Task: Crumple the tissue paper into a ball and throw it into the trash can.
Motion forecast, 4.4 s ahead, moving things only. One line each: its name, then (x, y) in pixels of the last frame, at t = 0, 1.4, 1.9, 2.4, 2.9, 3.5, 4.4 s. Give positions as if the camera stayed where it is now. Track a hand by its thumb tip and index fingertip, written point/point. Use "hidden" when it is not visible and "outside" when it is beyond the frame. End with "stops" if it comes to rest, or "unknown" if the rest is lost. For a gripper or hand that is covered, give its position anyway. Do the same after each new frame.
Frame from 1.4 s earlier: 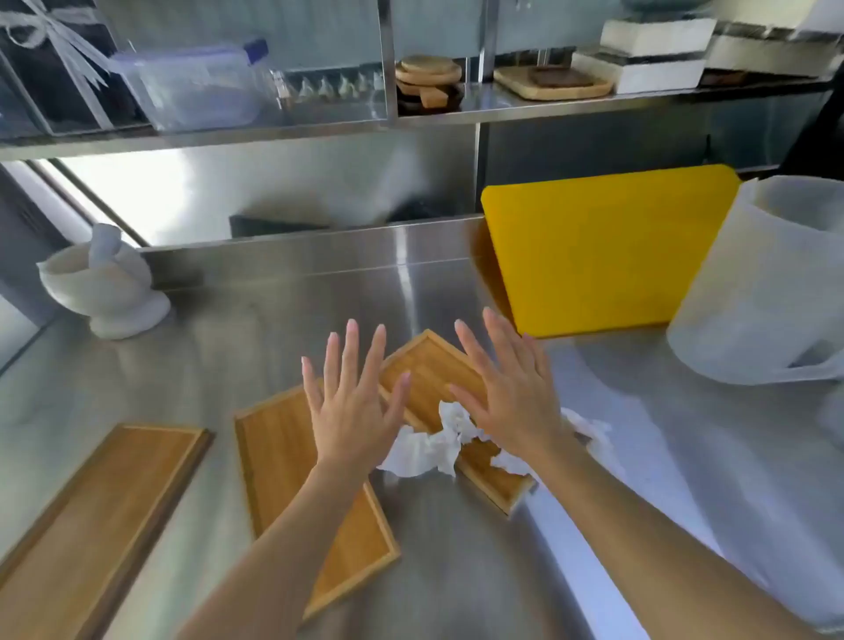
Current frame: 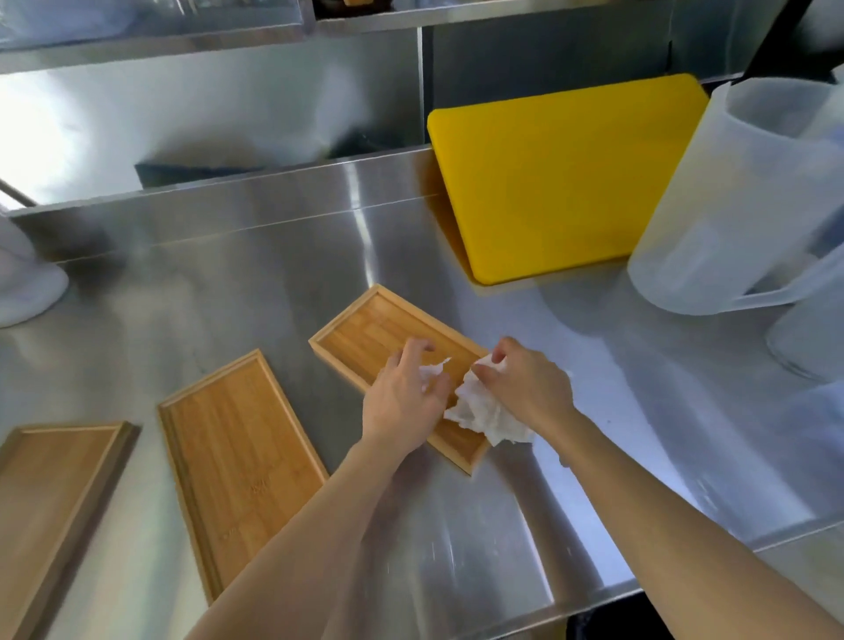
crumpled white tissue: (430, 373) (445, 378) (485, 365) (510, 353) (503, 327) (555, 342) (544, 423)
crumpled white tissue: (488, 406) (560, 424) (576, 424) (575, 422) (575, 422) (575, 422) (641, 481)
left hand: (445, 366)/(435, 342) (450, 364)/(449, 368) (490, 355)/(488, 355) (532, 339)/(514, 342) (521, 340)/(506, 322) (536, 344)/(544, 339) (538, 417)/(541, 422)
right hand: (477, 356)/(496, 354) (463, 376)/(464, 358) (516, 352)/(528, 361) (528, 368)/(545, 373) (613, 352)/(606, 343) (591, 382)/(602, 384) (642, 468)/(637, 455)

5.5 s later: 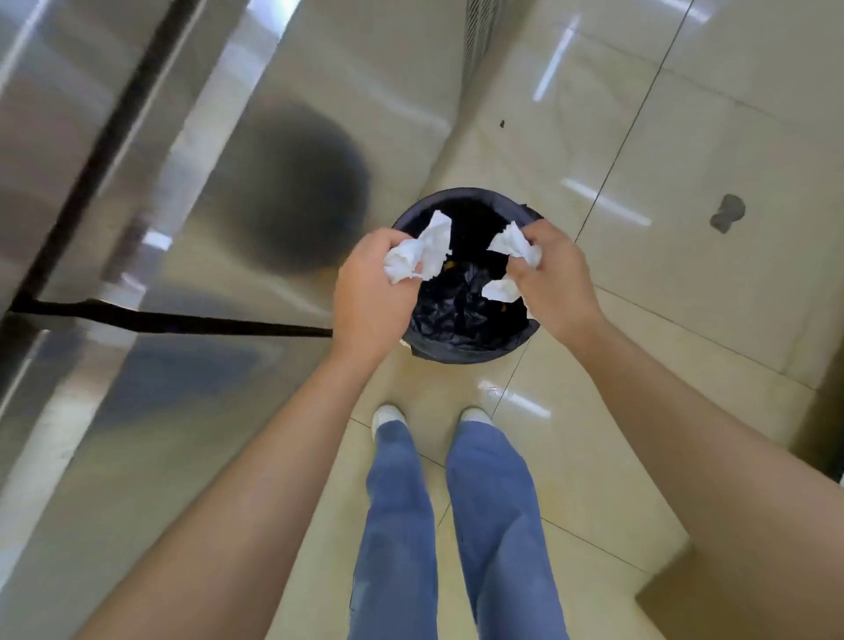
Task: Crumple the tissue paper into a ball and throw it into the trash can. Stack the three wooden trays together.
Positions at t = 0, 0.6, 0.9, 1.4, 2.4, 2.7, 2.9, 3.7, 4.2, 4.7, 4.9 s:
crumpled white tissue: (421, 251) (448, 291) stops
crumpled white tissue: (510, 260) (480, 309) (479, 283) stops
left hand: (412, 267)/(416, 255) (457, 334)/(450, 307) (455, 270)/(442, 243) outside unknown
right hand: (516, 255)/(508, 242) (463, 319)/(477, 277) (470, 272)/(486, 216) outside unknown

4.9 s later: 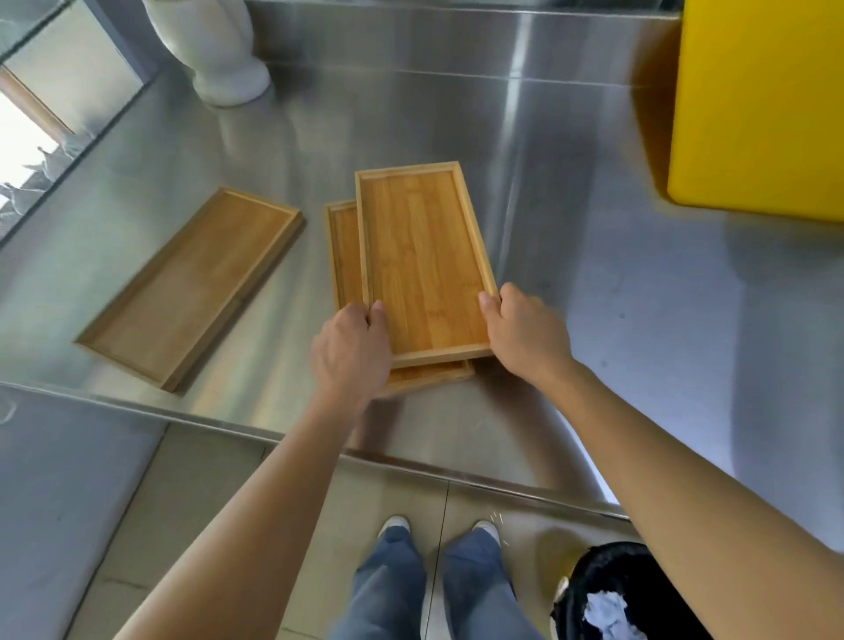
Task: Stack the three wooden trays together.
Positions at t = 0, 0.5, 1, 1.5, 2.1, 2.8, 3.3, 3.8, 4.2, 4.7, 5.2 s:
rectangular wooden tray: (423, 261) (398, 281) (390, 283) (385, 288) (385, 288) (385, 288) (385, 288) (385, 288) (385, 288) (416, 387) (377, 392)
rectangular wooden tray: (347, 271) (347, 271) (347, 271) (347, 271) (347, 271) (347, 271) hidden hidden hidden (414, 393) (376, 400)
rectangular wooden tray: (195, 285) (195, 285) (195, 285) (195, 285) (199, 284) (186, 294) (292, 210) (386, 273) (389, 279) (398, 283) (386, 284)
left hand: (373, 295)/(372, 332) (339, 321)/(339, 347) (341, 330)/(337, 353) (221, 300)/(226, 307) (117, 300)/(111, 308) (125, 293)/(126, 310) (218, 229)/(198, 231) (336, 281)/(324, 286) (337, 281)/(325, 286) (343, 293)/(338, 294) (331, 294)/(346, 293)
right hand: (483, 287)/(496, 315) (451, 308)/(466, 333) (443, 314)/(465, 337) (374, 265)/(393, 263) (186, 313)/(217, 338) (203, 309)/(199, 317) (357, 200)/(373, 210) (455, 255)/(465, 269) (455, 271)/(464, 284) (434, 269)/(443, 289) (418, 300)/(429, 326)

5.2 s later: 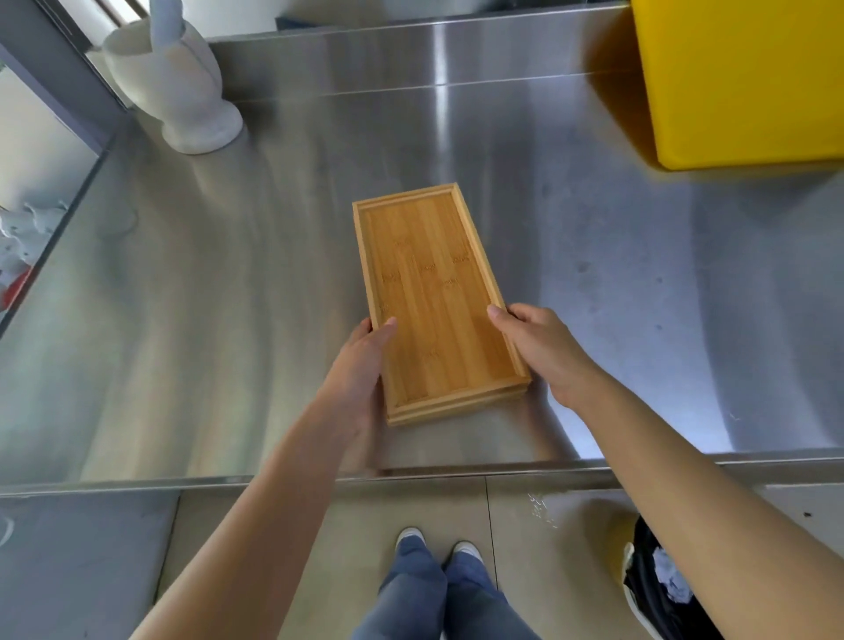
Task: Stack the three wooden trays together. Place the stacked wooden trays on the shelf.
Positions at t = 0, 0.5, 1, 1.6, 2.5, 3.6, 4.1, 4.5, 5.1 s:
rectangular wooden tray: (459, 404) (439, 412) (439, 411) (438, 409) (433, 409) (433, 401) (424, 347) (405, 181) outside
rectangular wooden tray: (460, 412) (440, 413) (444, 407) (447, 402) (441, 403) (439, 401) (427, 355) (416, 218) outside
rectangular wooden tray: (435, 297) (427, 303) (424, 303) (421, 303) (421, 303) (421, 294) (409, 233) (383, 37) outside
left hand: (395, 316)/(399, 313) (406, 432)/(371, 351) (392, 415)/(367, 355) (385, 420)/(359, 358) (374, 321)/(377, 345) (369, 335)/(369, 350) (364, 290)/(383, 295) (319, 95)/(348, 102) outside
right hand: (486, 303)/(491, 328) (464, 420)/(481, 320) (473, 406)/(486, 330) (478, 413)/(487, 341) (489, 321)/(464, 335) (484, 322)/(478, 328) (483, 258)/(468, 265) (460, 78)/(427, 105) outside

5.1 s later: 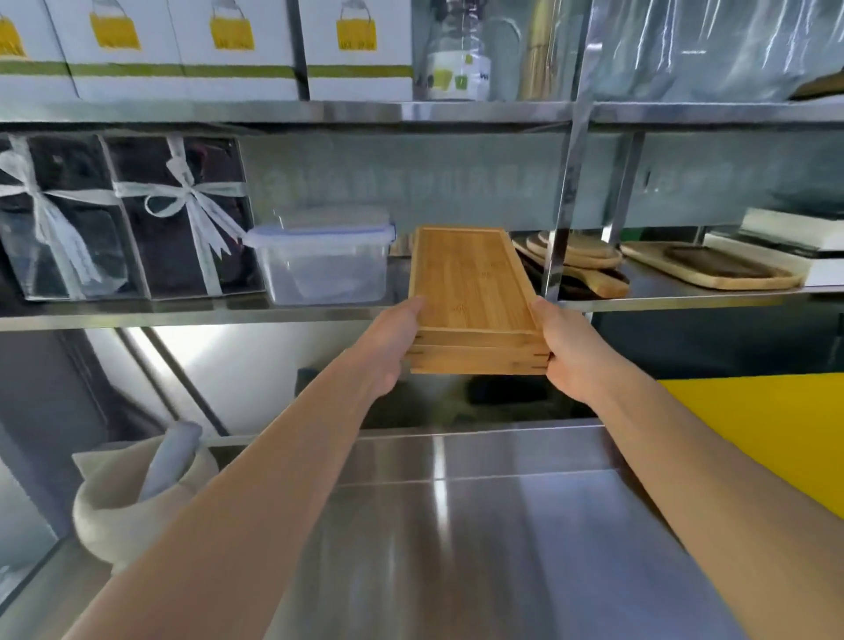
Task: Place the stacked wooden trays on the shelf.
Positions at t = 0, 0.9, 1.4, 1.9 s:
rectangular wooden tray: (477, 354) (455, 306) (457, 306) (453, 293)
rectangular wooden tray: (477, 367) (455, 318) (457, 317) (453, 305)
rectangular wooden tray: (471, 281) (449, 269) (450, 268) (451, 260)
left hand: (424, 292)/(431, 304) (428, 261)/(429, 274) (426, 307)/(418, 295) (413, 294)/(413, 294)
right hand: (525, 294)/(514, 306) (494, 265)/(484, 275) (480, 307)/(474, 294) (480, 298)/(485, 291)

